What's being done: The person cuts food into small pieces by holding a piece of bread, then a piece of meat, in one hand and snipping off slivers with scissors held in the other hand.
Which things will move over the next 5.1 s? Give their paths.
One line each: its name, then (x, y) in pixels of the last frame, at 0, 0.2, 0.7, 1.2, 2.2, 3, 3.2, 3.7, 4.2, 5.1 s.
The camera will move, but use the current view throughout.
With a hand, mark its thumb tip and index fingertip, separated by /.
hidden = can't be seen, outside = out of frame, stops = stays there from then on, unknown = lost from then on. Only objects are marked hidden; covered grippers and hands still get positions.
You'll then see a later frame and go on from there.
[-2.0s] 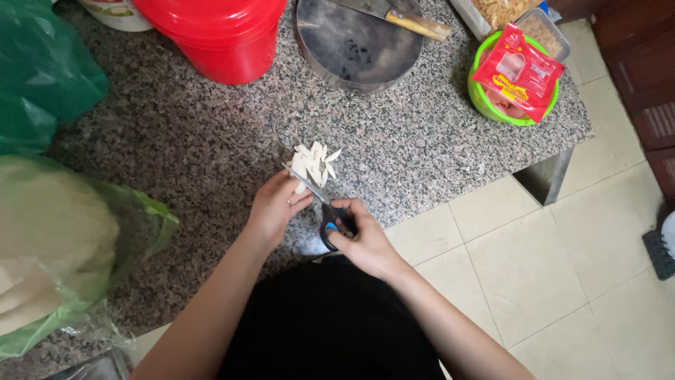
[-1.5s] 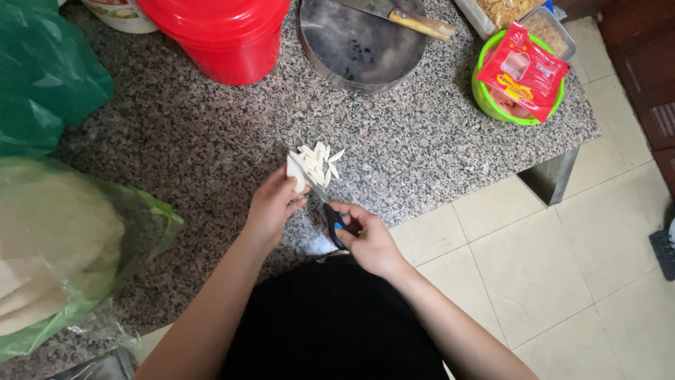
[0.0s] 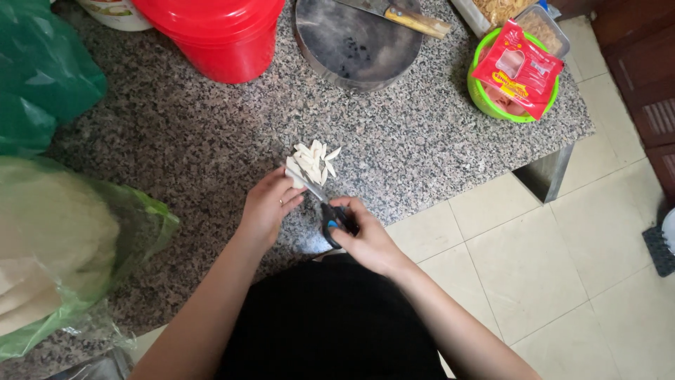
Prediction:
left hand: (290, 179)/(293, 167) (294, 181)/(299, 170) (289, 176)/(292, 164) (287, 178)/(293, 170) (292, 179)/(298, 166) (283, 178)/(285, 167) (282, 174)/(286, 164) (285, 178)/(286, 171) (282, 179)/(283, 169) (278, 184)/(277, 174)

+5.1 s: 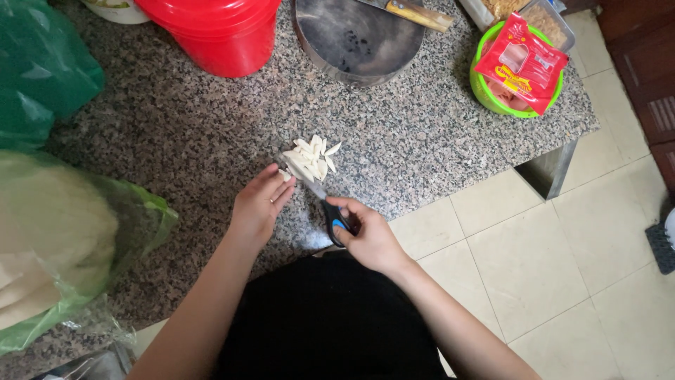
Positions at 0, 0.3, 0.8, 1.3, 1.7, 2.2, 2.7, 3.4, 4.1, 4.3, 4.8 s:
black and blue scissors: (326, 202) (341, 186) (372, 160) (345, 165) stops
long white strip of bread dough: hidden hidden (0, 307) (0, 307) (0, 307) outside outside outside (28, 359) (40, 356) (121, 271)
left hand: (278, 179)/(277, 169) (274, 173)/(275, 166) (257, 181)/(260, 170) (17, 302)/outside outside outside outside outside outside outside (112, 347)/(125, 312)
right hand: (335, 234)/(328, 206) (341, 215)/(345, 190) (365, 186)/(376, 165) (323, 181)/(321, 143) (205, 260)/(191, 242) (138, 321)/(124, 307) (94, 360)/(82, 343) (61, 373)/(50, 360) outside (21, 372)/outside (101, 306)/(99, 281)

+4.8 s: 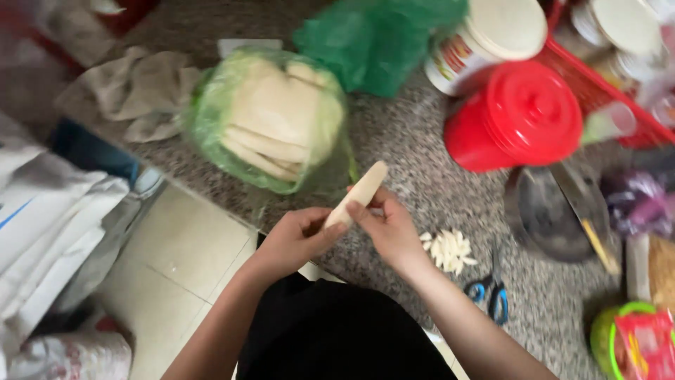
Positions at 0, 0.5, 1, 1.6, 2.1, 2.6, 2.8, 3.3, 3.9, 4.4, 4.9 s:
black and blue scissors: (493, 285) (493, 285) (507, 286) (488, 298) (473, 298) (465, 292) (464, 292) (476, 294) (471, 294) (469, 291) (462, 291)
long white strip of bread dough: (356, 196) (428, 266) (435, 280) (429, 270) (438, 269) (436, 269) (435, 270) (438, 272) (434, 270) stops
left hand: (343, 231)/(347, 219) (451, 272)/(451, 263) (463, 263)/(460, 272) (453, 254)/(452, 259) (462, 253)/(458, 251) (464, 255)/(461, 254) (461, 256)/(459, 255) (470, 269)/(462, 258) (460, 261)/(458, 258) (457, 252)/(458, 256) (456, 252)/(457, 257)
right hand: (354, 205)/(352, 191) (474, 276)/(460, 257) (496, 309)/(507, 303) (488, 308)/(485, 304) (475, 314)/(477, 294) (464, 315)/(469, 292) (461, 312)/(464, 291) (483, 308)/(470, 294) (470, 313)/(469, 292) (474, 308)/(467, 292) (460, 310)/(461, 292)

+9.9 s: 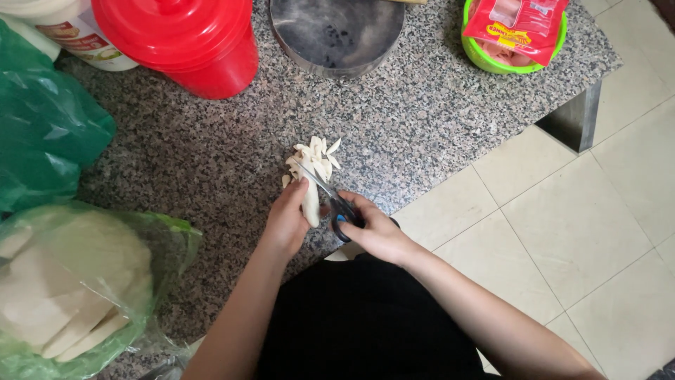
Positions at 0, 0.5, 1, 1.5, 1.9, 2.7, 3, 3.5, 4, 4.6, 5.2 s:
long white strip of bread dough: (309, 194) (307, 189) (311, 193) (307, 188) (309, 189) (301, 188) (306, 187) (307, 187) (302, 186) (294, 189) (300, 185)
left hand: (300, 181)/(311, 175) (296, 182)/(304, 175) (305, 183)/(315, 176) (298, 182)/(307, 176) (301, 182)/(307, 174) (291, 181)/(303, 179) (296, 178)/(307, 174) (300, 180)/(306, 172) (290, 179)/(298, 171) (278, 181)/(295, 183) (291, 182)/(295, 174)
right hand: (341, 225)/(337, 194) (345, 221)/(338, 195) (341, 226)/(338, 197) (350, 225)/(340, 198) (347, 219)/(340, 198) (352, 211)/(345, 198) (342, 227)/(338, 203) (345, 231)/(336, 202) (353, 206)/(342, 199) (356, 205)/(351, 216) (353, 208)/(342, 195)

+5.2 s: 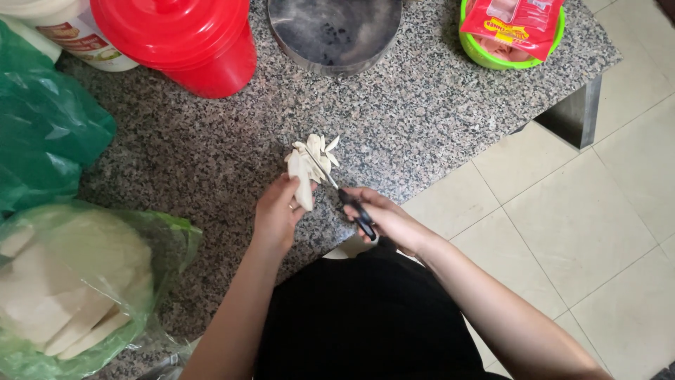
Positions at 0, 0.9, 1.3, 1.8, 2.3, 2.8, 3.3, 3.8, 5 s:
left hand: (291, 179)/(296, 171) (291, 177)/(304, 169) (301, 179)/(309, 168) (295, 179)/(304, 172) (291, 175)/(304, 169) (301, 178)/(307, 170) (295, 175)/(300, 163) (291, 176)/(300, 167) (302, 177)/(305, 170)
right hand: (353, 204)/(343, 192) (344, 221)/(338, 196) (343, 224)/(333, 197) (342, 225)/(336, 197) (346, 216)/(336, 193) (348, 223)/(337, 194) (344, 217)/(335, 194) (345, 225)/(337, 196) (350, 207)/(344, 187)

